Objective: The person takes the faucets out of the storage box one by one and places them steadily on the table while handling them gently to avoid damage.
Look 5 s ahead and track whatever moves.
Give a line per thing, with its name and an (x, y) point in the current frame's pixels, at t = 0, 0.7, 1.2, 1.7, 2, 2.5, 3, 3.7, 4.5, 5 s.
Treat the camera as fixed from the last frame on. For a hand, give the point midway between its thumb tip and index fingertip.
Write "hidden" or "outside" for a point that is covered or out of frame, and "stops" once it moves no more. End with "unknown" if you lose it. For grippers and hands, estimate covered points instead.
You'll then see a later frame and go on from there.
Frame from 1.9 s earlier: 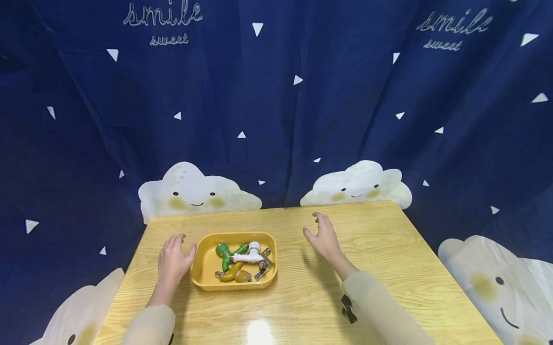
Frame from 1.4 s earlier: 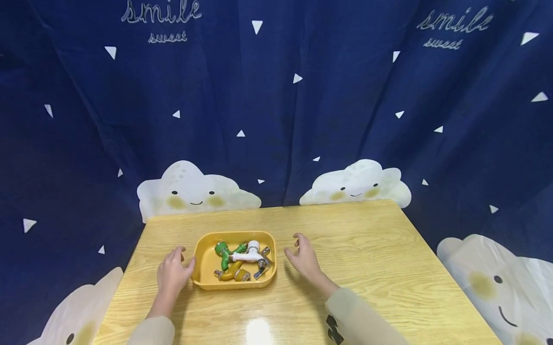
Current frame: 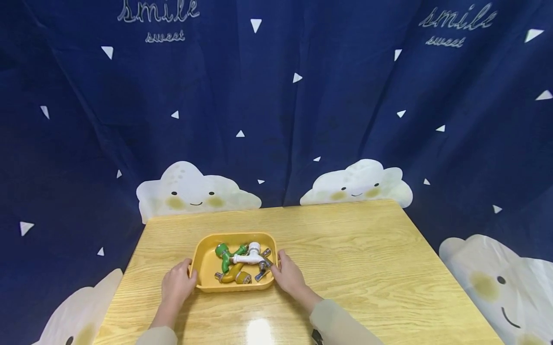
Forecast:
yellow plastic storage box: (234, 263) (238, 269) (240, 272) stops
white faucet: (251, 257) (251, 257) (251, 257) (251, 257) (251, 257) (251, 257) (251, 257) (251, 257) (254, 269) (253, 268)
left hand: (196, 264) (197, 271) (199, 276) stops
right hand: (277, 263) (280, 267) (282, 271) (284, 274) (284, 274) (279, 260) (259, 261) (253, 271) stops

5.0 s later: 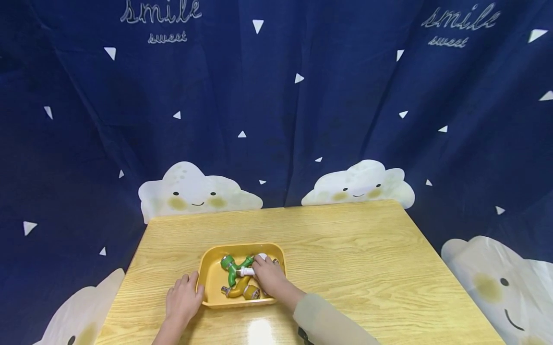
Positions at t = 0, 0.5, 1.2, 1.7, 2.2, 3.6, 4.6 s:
white faucet: (255, 268) (255, 269) (255, 260) (265, 248) (285, 235) (310, 249) (311, 250)
right hand: (256, 270) (257, 269) (257, 262) (266, 250) (286, 237) (308, 251) (306, 253)

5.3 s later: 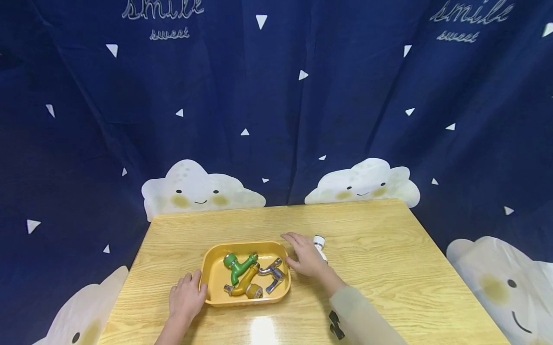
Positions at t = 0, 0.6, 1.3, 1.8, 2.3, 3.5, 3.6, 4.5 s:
chrome faucet: (274, 273) (274, 273) (268, 276) (268, 277) (269, 276) (268, 272) (268, 270) (284, 243)
right hand: (286, 246) (265, 263) (269, 277) (272, 279) (275, 275) (272, 273) (271, 270) (285, 242)

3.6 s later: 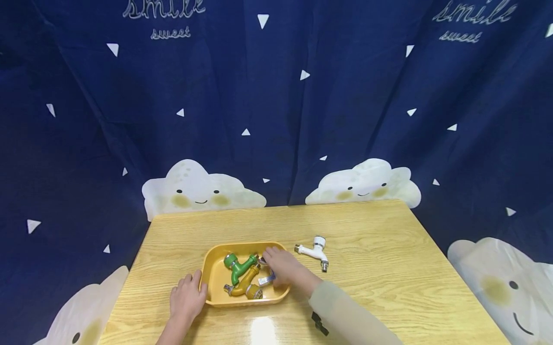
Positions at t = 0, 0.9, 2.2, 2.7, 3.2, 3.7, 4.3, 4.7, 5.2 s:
chrome faucet: (269, 270) (284, 243) (346, 251) stops
right hand: (271, 270) (286, 243) (347, 253) (349, 256) (348, 255) (349, 254) (348, 253) (345, 241) (316, 230)

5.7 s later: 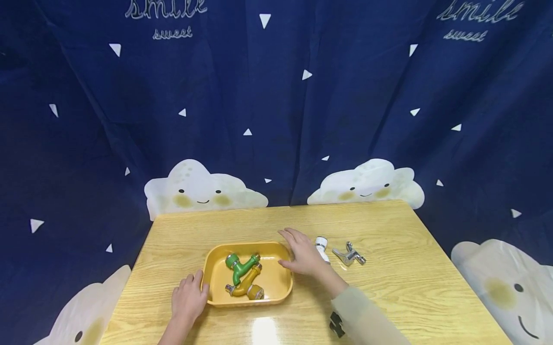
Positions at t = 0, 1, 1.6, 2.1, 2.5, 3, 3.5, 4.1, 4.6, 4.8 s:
yellow faucet: (247, 285) (247, 285) (247, 288) (247, 288) (247, 288) (247, 286) (246, 280) (259, 263) (275, 255) (285, 255)
right hand: (281, 245) (252, 282) (251, 289) (249, 289) (249, 290) (250, 290) (250, 284) (260, 267) (277, 259) (285, 256)

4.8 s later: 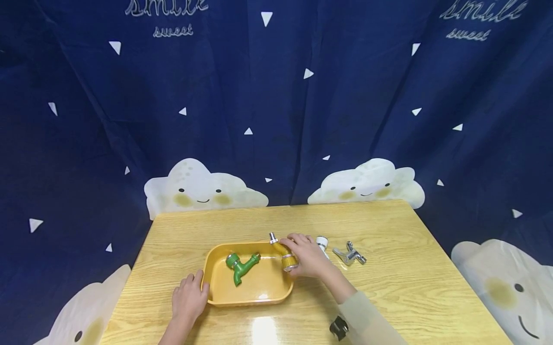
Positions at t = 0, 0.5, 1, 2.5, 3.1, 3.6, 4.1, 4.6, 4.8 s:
yellow faucet: (286, 255) (306, 255) (312, 267) (312, 280) (312, 280) (317, 275) stops
right hand: (286, 256) (306, 258) (312, 271) (313, 284) (312, 284) (304, 270) (270, 255) (254, 264) (251, 267)

